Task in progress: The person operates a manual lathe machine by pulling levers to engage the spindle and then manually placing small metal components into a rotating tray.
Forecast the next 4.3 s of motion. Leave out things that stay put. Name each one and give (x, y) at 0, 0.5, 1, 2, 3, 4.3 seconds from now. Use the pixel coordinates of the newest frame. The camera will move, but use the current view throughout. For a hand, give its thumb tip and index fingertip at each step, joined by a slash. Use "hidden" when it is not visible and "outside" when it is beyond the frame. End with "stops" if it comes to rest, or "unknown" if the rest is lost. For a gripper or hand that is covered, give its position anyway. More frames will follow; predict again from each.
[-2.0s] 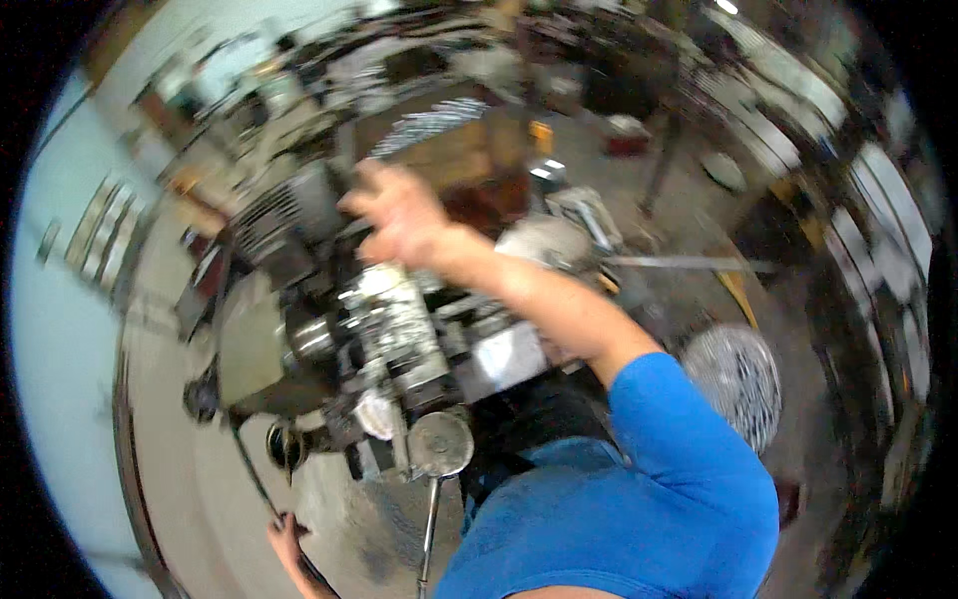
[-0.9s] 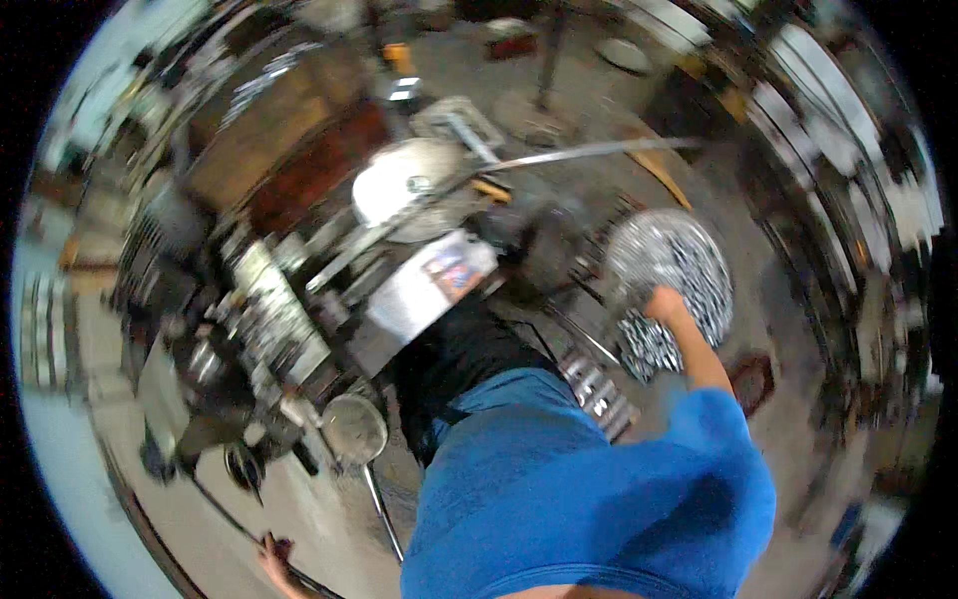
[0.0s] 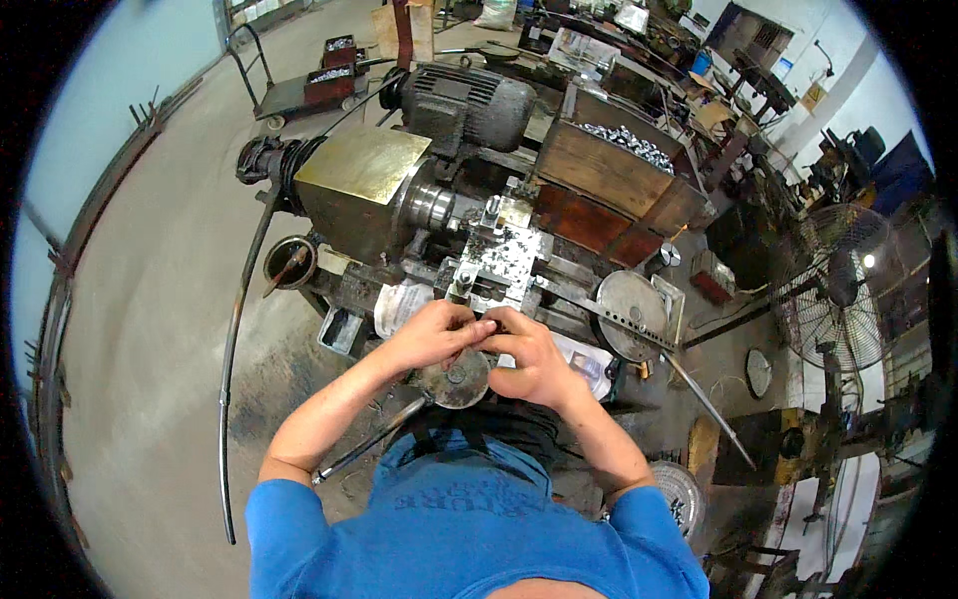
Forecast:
long bent steel clamping lever: (229, 359) (229, 359) (237, 314) (196, 282) (207, 303) (207, 303)
lathe tool carriage: (501, 255) (501, 255) (501, 255) (501, 255) (476, 259) (475, 260)
small shiny metal sleeve: (482, 319) (458, 208) (471, 214) (463, 211) (448, 221) (448, 221)
left hand: (493, 326)/(469, 348) (217, 314)/(214, 297) (248, 361)/(237, 362) (173, 331)/(169, 320) (311, 352)/(308, 337) (396, 436)/(392, 429)
right hand: (495, 374)/(482, 344) (462, 238)/(464, 224) (470, 244)/(471, 229) (450, 220)/(451, 213) (702, 427)/(716, 415) (705, 410)/(725, 402)

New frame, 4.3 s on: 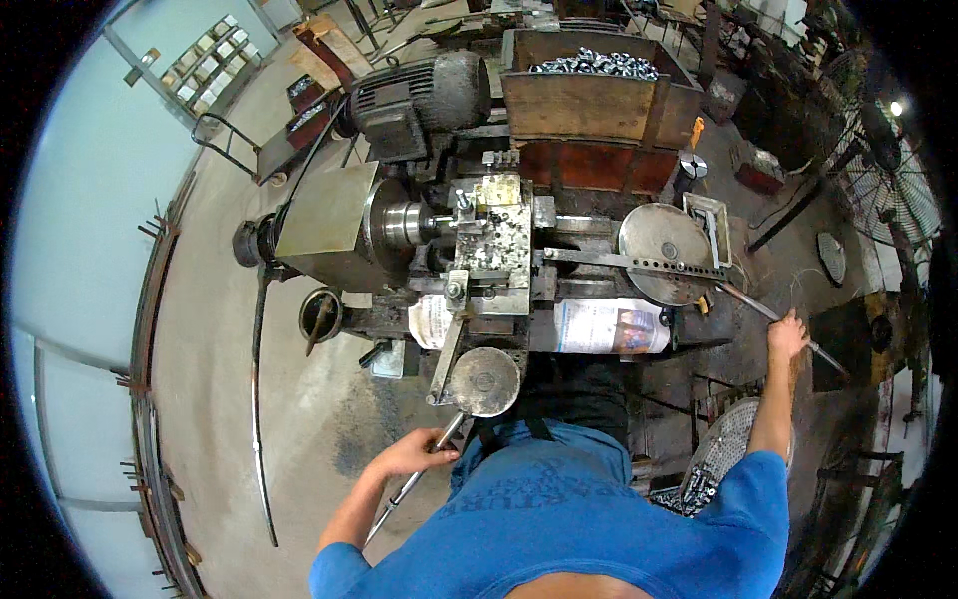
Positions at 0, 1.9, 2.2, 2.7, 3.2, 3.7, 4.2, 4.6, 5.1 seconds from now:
long bent steel clamping lever: (256, 389) (283, 384) (283, 372) (279, 369) (271, 335) (268, 345) (280, 378) (288, 400) (287, 389)
small shiny metal sleeve: (439, 225) (430, 223) (457, 216) (592, 231) hidden hidden hidden hidden hidden
small shiny metal sleeve: hidden hidden hidden hidden hidden hidden (755, 402) (449, 221) (436, 216)
left hand: (454, 452)/(452, 444) (304, 410)/(291, 420) (306, 399)/(305, 401) (296, 396)/(293, 396) (313, 381)/(314, 386) (298, 385)/(300, 393) (297, 398)/(299, 402) (310, 440)/(305, 439) (314, 440)/(305, 442)
right hand: (777, 325)/(796, 309) (437, 253)/(437, 243) (458, 228)/(458, 211) (589, 246)/(579, 203) (728, 480)/(734, 482) (723, 489)/(730, 484) (758, 411)/(756, 396) (468, 261)/(453, 234) (428, 244)/(436, 228)

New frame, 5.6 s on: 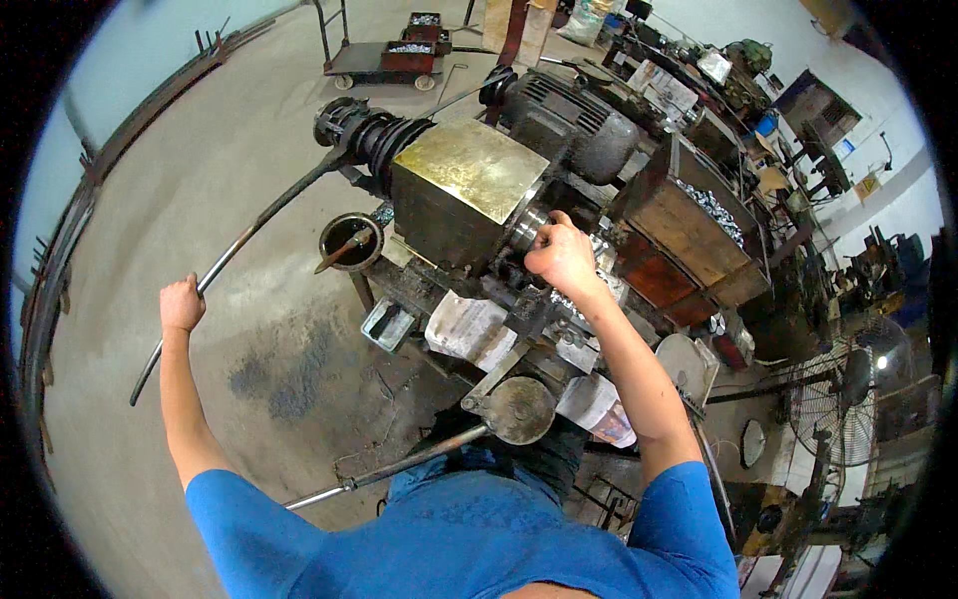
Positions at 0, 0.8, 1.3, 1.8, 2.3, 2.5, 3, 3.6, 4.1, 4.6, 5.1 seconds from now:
long bent steel clamping lever: (237, 246) (251, 274) (251, 274) (251, 274) (251, 274) (251, 274) (251, 274) (251, 274) (266, 270) (292, 277) (295, 259)
long steel feed lever on large disc: (716, 476) (721, 481) (678, 490) (644, 508) (699, 482) (719, 469) stops
steel feed lever on small disc: (382, 472) (382, 472) (388, 464) (396, 450) (392, 458) (392, 464) (398, 457) stops
lathe tool carriage: (576, 307) (576, 307) (569, 293) (566, 290) (582, 298) (568, 294) (587, 300) stops
small black switch handle: hidden (369, 301) (395, 318) (395, 318) (395, 318) (395, 318) (375, 307) (374, 316) hidden hidden hidden
small shiny metal sleeve: (545, 235) (545, 247) (545, 247) (545, 247) (545, 247) (545, 247) (545, 247) (545, 247) (530, 236) (612, 292) (687, 350)
left hand: (194, 293)/(192, 287) (360, 315)/(363, 305) (411, 456)/(408, 431) (412, 450)/(416, 442) (411, 453)/(416, 445) (428, 462)/(427, 446) (376, 320)/(362, 308) (373, 333)/(362, 322) (267, 292)/(244, 288) (296, 307)/(290, 307) (286, 296)/(280, 296)
right hand: (539, 256)/(542, 249) (700, 442)/(711, 427) (680, 512)/(688, 508) (625, 532)/(639, 531) (695, 492)/(711, 485) (707, 465)/(728, 459) (614, 492)/(626, 482) (652, 380)/(660, 354) (532, 272)/(534, 262) (577, 267)/(586, 260) (682, 356)/(696, 324)

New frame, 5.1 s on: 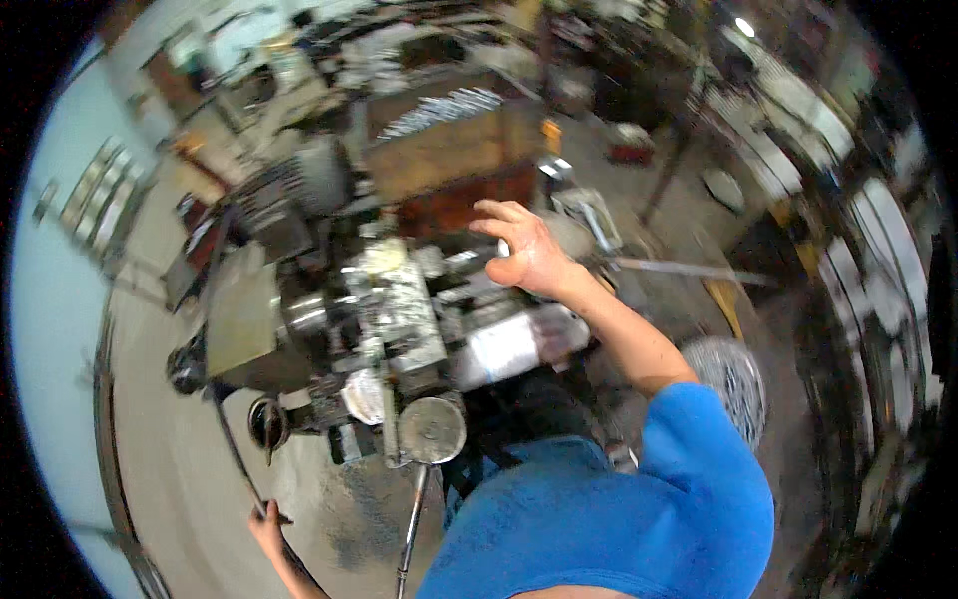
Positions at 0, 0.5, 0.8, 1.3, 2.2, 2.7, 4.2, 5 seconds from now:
long bent steel clamping lever: (247, 479) (237, 465) (235, 467) (245, 490) (239, 522) stops
long steel feed lever on large disc: (692, 270) (692, 270) (692, 270) (692, 270) (692, 270) (692, 270) (692, 273) (658, 360)
small shiny metal sleeve: (503, 249) (721, 391) hidden hidden hidden hidden hidden hidden
small shiny metal sleeve: hidden hidden (672, 429) (616, 422) (424, 379) (351, 290) (347, 303) (347, 303)
left hand: (270, 501)/(269, 504) (268, 489)/(269, 493) (265, 492)/(266, 496) (265, 504)/(263, 506) (408, 400)/(408, 412) (258, 530)/(244, 521) (330, 462)/(325, 457) (429, 514)/(424, 508)
right hand: (497, 262)/(477, 227) (717, 401)/(721, 396) (676, 434)/(679, 430) (678, 414)/(683, 413) (439, 429)/(416, 412) (351, 317)/(349, 305) (639, 267)/(632, 244) (665, 391)/(679, 377)

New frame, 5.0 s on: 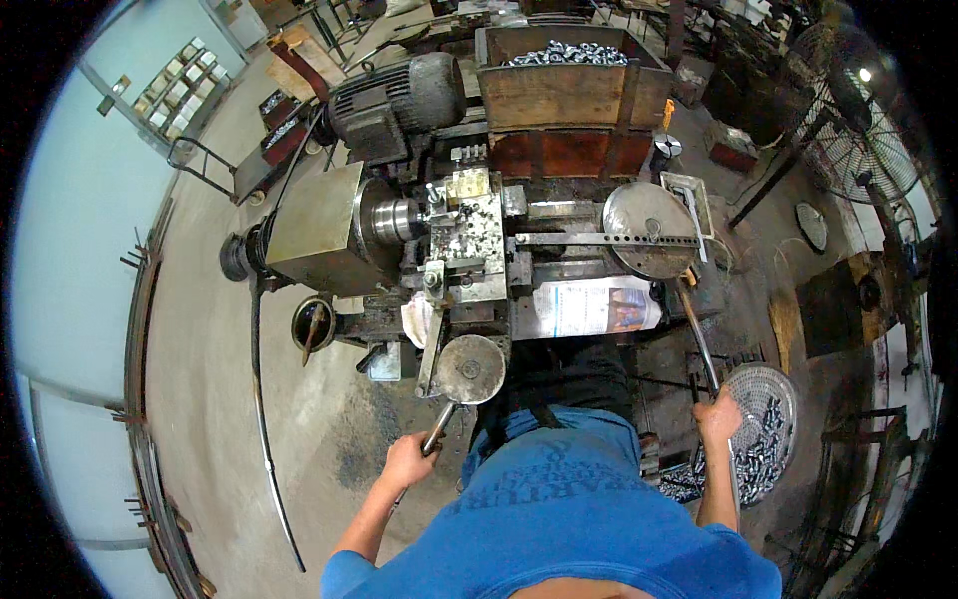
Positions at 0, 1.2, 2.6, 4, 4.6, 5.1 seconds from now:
long bent steel clamping lever: (259, 404) (259, 404) (256, 395) (275, 357) (272, 363) (273, 384)
long steel feed lever on large disc: (709, 371) (770, 293) stops
small shiny metal sleeve: (425, 219) (425, 219) (409, 217) (720, 445) hidden hidden
small shiny metal sleeve: hidden hidden hidden hidden (707, 448) (725, 422)
left hand: (440, 450)/(437, 443) (367, 365)/(354, 362) (294, 415)/(281, 420) (289, 391)/(290, 388) (282, 396)/(284, 393) (292, 404)/(294, 403)
right hand: (705, 405)/(722, 397) (673, 367)/(685, 343) (415, 242)/(417, 234) (715, 449)/(720, 450) (702, 457)/(706, 455) (719, 430)/(723, 422)

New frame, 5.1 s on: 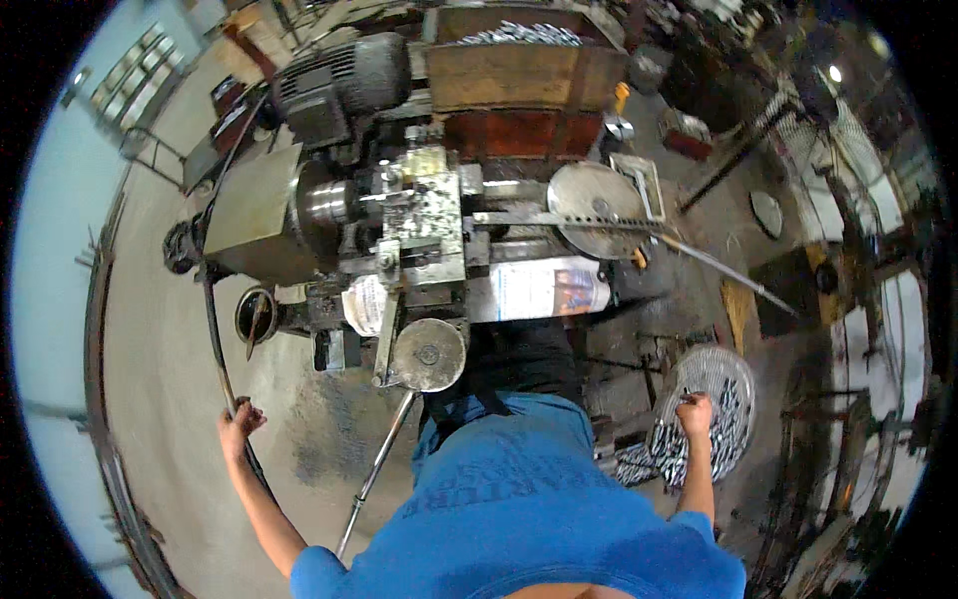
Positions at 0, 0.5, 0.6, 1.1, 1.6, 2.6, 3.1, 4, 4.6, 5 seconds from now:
long bent steel clamping lever: (225, 382) (239, 398) (236, 394) (239, 392) (197, 395) (207, 410) stops
long steel feed lever on large disc: (729, 271) (729, 271) (729, 271) (729, 271) (729, 271) (711, 304) (665, 353) (729, 266) stops
steel feed lever on small disc: (373, 472) (373, 472) (373, 472) (373, 472) (373, 472) (373, 472) (372, 451) (380, 461) stops
small shiny metal sleeve: (687, 398) (366, 200) stops
left hand: (245, 403)/(247, 401) (261, 431)/(239, 419) (269, 454)/(254, 452) (253, 456)/(247, 456) (218, 404)/(206, 398) (356, 427)/(349, 409) (394, 437)/(391, 430) (320, 370)/(305, 364) (331, 357)/(319, 357) (309, 366)/(300, 358)
right hand: (682, 407)/(684, 399) (400, 231)/(380, 210) (388, 225)/(385, 208) (366, 211)/(372, 200) (394, 213)/(387, 198) (707, 326)/(718, 314) (656, 385)/(675, 376) (658, 316)/(679, 285) (629, 324)/(630, 306) (470, 222)/(460, 192)

